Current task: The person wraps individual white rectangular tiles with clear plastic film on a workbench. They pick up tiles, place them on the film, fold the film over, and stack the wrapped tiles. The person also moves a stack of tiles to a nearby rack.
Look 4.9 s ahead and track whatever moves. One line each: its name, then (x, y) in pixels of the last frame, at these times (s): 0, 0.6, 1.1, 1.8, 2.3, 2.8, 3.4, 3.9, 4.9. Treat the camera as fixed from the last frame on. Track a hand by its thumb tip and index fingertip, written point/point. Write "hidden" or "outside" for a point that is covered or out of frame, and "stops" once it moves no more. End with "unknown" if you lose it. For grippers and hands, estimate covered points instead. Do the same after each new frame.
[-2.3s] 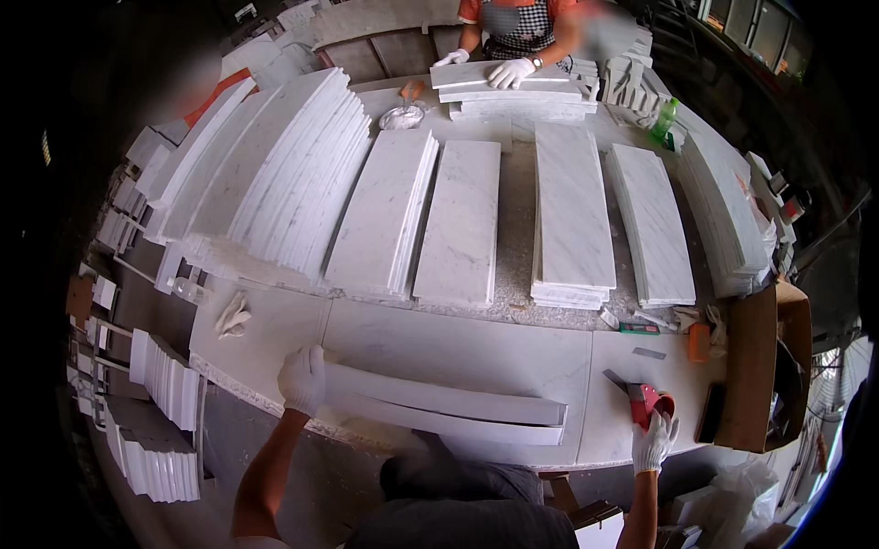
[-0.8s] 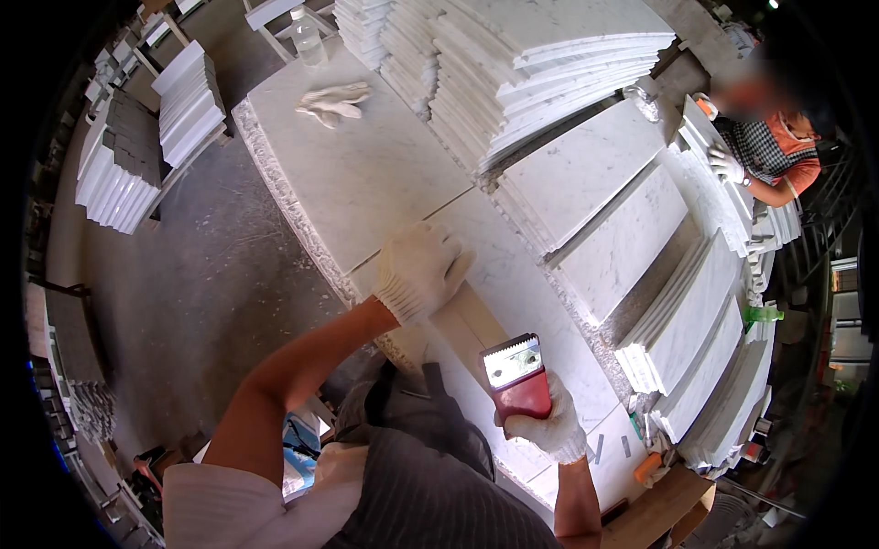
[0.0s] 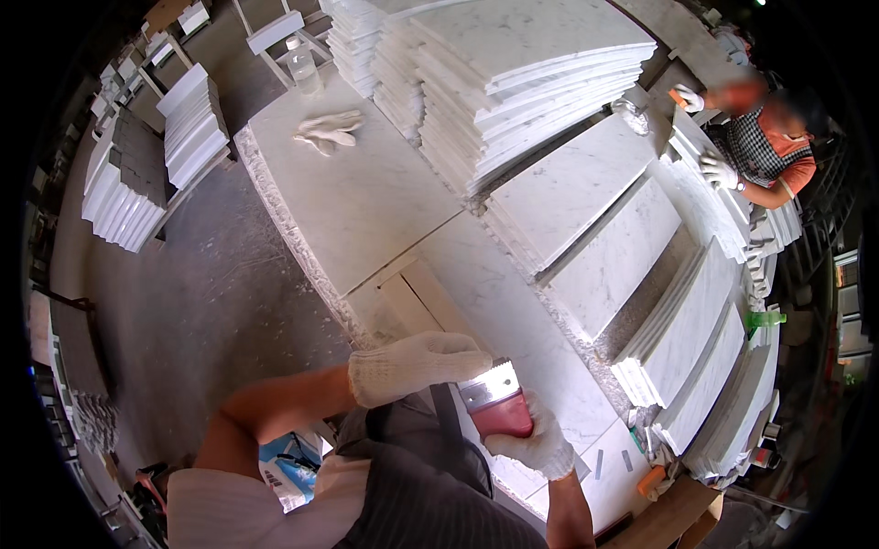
long white cardboard tile box: (460, 360) (465, 355) (464, 353) (460, 357) (473, 368) (464, 364) (477, 370) (486, 366) (489, 369)
red tape dispenser: (497, 405) (491, 400) (489, 397) (489, 383) stops
left hand: (483, 364)/(485, 373) (476, 346)/(473, 355) (471, 345)/(471, 343) (383, 247)/(381, 252) (395, 263)/(397, 259) (390, 268)/(398, 265) (390, 320)/(392, 276) (407, 344)/(459, 287) (421, 351)/(465, 293)
right hand: (485, 440)/(486, 412) (482, 437)/(487, 410) (483, 433)/(486, 411) (485, 414)/(502, 393) (483, 408)/(500, 377) (480, 408)/(494, 376) stops

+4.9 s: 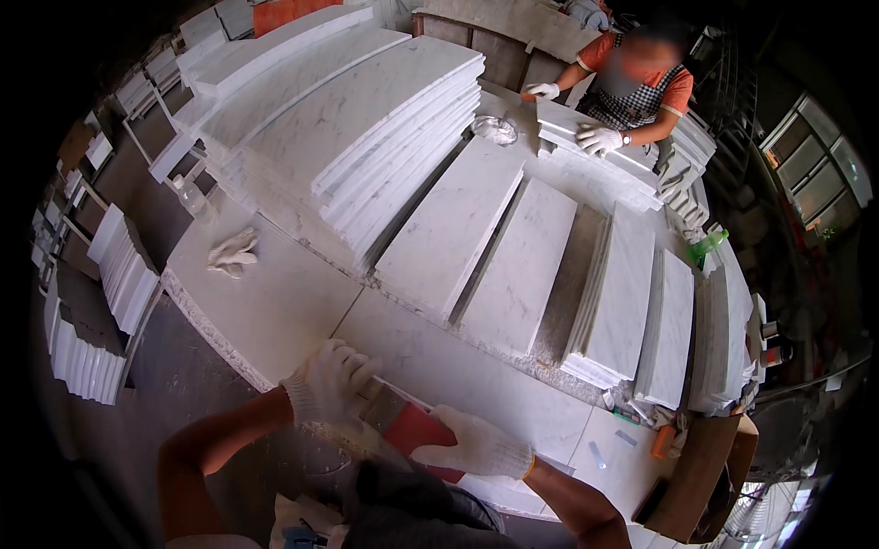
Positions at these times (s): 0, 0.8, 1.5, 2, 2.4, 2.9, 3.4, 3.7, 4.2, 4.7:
long white cardboard tile box: (426, 419) (432, 430) (445, 439) (465, 449) (473, 453) (463, 445) (451, 437) (455, 452) (449, 442) (442, 435)
red tape dispenser: (418, 434) (400, 427) (557, 494) (605, 508) (553, 491) (573, 478) (591, 464) (597, 474) (599, 486) (599, 486)
left hand: (363, 424)/(376, 363) (365, 418)/(378, 368) (477, 469)/(494, 428) (525, 475)/(545, 450) (549, 488)/(548, 484) (547, 488)/(537, 486) (546, 486)/(538, 484) (567, 499)/(556, 483) (507, 423)/(500, 401) (339, 335)/(317, 327)
right hand: (417, 452)/(428, 428) (414, 454)/(421, 427) (577, 511)/(581, 485) (621, 519)/(622, 507) (572, 496)/(572, 488) (540, 482)/(541, 481) (581, 480)/(601, 472) (605, 479)/(613, 468) (569, 450)/(547, 432) (551, 449)/(550, 441)

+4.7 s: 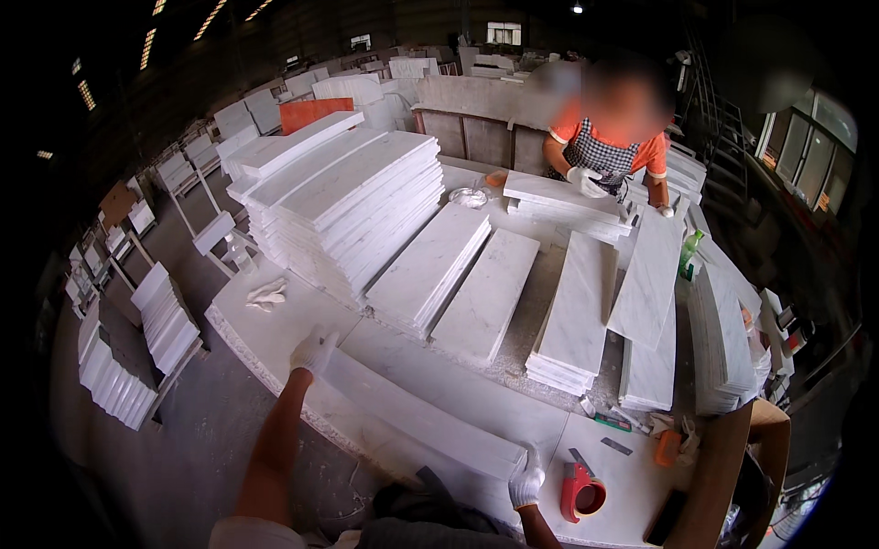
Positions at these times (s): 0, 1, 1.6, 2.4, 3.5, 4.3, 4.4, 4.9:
long white cardboard tile box: (412, 425) (389, 413) (394, 421) (393, 425) (389, 450) (383, 442) (385, 446) (305, 449)
left hand: (335, 335)/(322, 335) (317, 331)/(317, 321) (335, 334)/(337, 332) (315, 357)/(330, 366) (350, 369)/(352, 384) (335, 391)/(344, 395) (328, 397)/(336, 403) (241, 441)/(252, 448)
right hand: (524, 452)/(526, 446) (538, 440)/(538, 438) (541, 444)/(542, 442) (520, 474)/(517, 466) (504, 475)/(496, 480) (402, 418)/(409, 423) (397, 418)/(404, 423) (349, 403)/(363, 406)

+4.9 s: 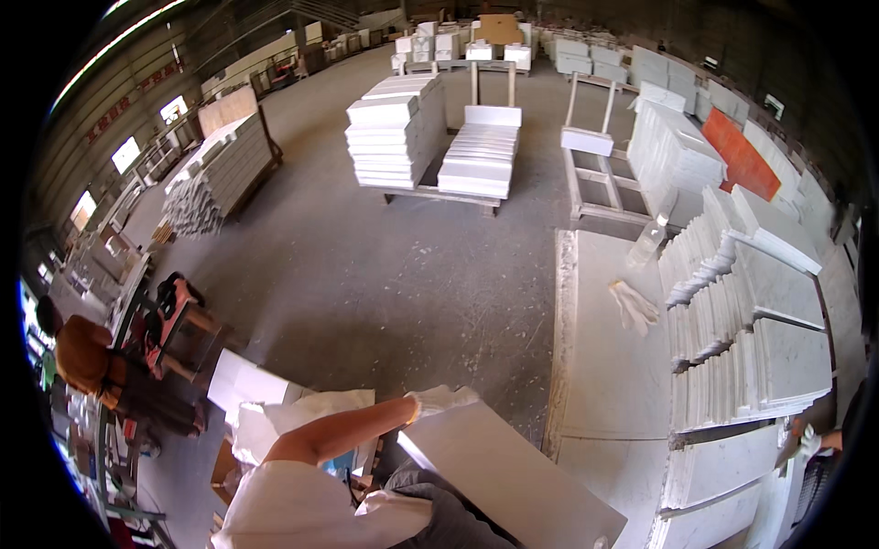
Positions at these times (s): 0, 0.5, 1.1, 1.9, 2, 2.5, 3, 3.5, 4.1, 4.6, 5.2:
long white cardboard tile box: (511, 480) (459, 348) (468, 216) (491, 137) (496, 133) (520, 109) (513, 100) (498, 102) (482, 119) (476, 126) (477, 125)
left hand: (467, 402)/(464, 406) (382, 299)/(379, 316) (393, 206)/(397, 226) (448, 131)/(448, 142) (455, 128)/(454, 138) (480, 108)/(481, 117) (482, 99)/(480, 108) (464, 101)/(469, 107) (454, 114)/(455, 120) (451, 120)/(451, 126) (445, 119)/(447, 123)
right hand: (591, 505)/(586, 502) (555, 368)/(554, 373) (537, 200)/(535, 213) (544, 128)/(545, 141) (547, 125)/(548, 137) (558, 102)/(559, 111) (546, 93)/(547, 102) (528, 99)/(527, 106) (514, 117)/(512, 124) (510, 124)/(506, 129) (516, 129)/(512, 130)

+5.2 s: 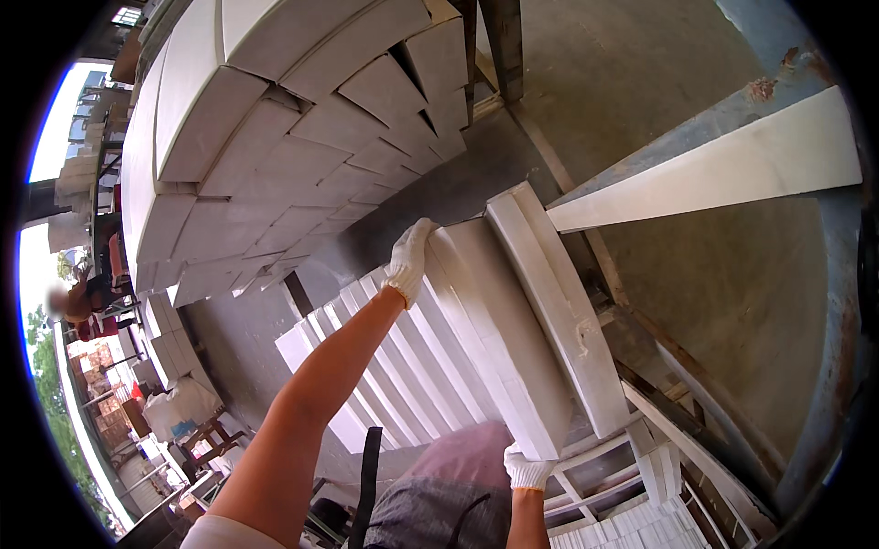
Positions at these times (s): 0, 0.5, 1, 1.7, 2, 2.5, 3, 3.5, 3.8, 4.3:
long white cardboard tile box: (501, 334) (503, 333) (503, 329) (492, 325) (484, 319) (488, 321) (511, 318) (508, 327) (519, 338) (524, 349)
left hand: (423, 221)/(435, 225) (424, 216)/(437, 224) (425, 216)/(442, 228) (416, 228)/(435, 235) (421, 223)/(439, 233) (421, 219)/(437, 228) (445, 205)/(451, 216) (459, 197)/(460, 207) (465, 214)/(460, 205) (469, 222)/(448, 204)
right hand: (553, 437)/(544, 430) (522, 441)/(524, 430) (526, 442)/(529, 427) (569, 419)/(542, 409) (570, 417)/(546, 406) (566, 420)/(547, 407) (568, 429)/(560, 422) (575, 428)/(562, 414) (583, 427)/(561, 413) (594, 434)/(557, 416)

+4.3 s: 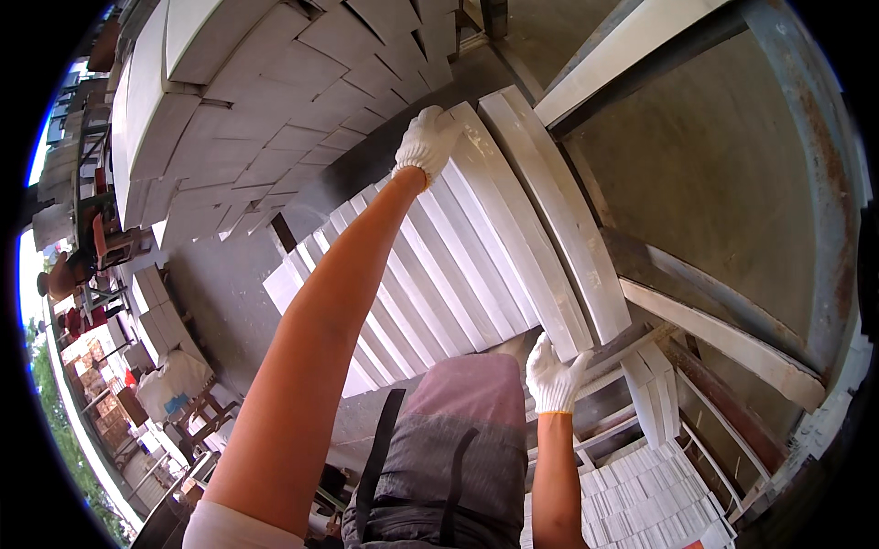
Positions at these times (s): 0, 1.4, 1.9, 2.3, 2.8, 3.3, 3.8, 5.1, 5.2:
long white cardboard tile box: (522, 226) (487, 257) (487, 257) (487, 257) hidden hidden hidden hidden hidden
left hand: (461, 122)/(439, 112) (332, 436)/(331, 425) (429, 515)/(437, 508) (416, 510)/(423, 501) (409, 527)/(415, 522) (342, 510)/(354, 507) (256, 493)/(266, 492) (234, 502)/(234, 505) (219, 497)/(218, 499)
right hand: (595, 348)/(556, 329) (596, 360)/(580, 357) (531, 311)/(528, 310) (378, 392)/(395, 385) (310, 490)/(315, 480) (249, 461)/(257, 454) (209, 440)/(215, 435) (185, 456)/(188, 455) (184, 452)/(187, 452)

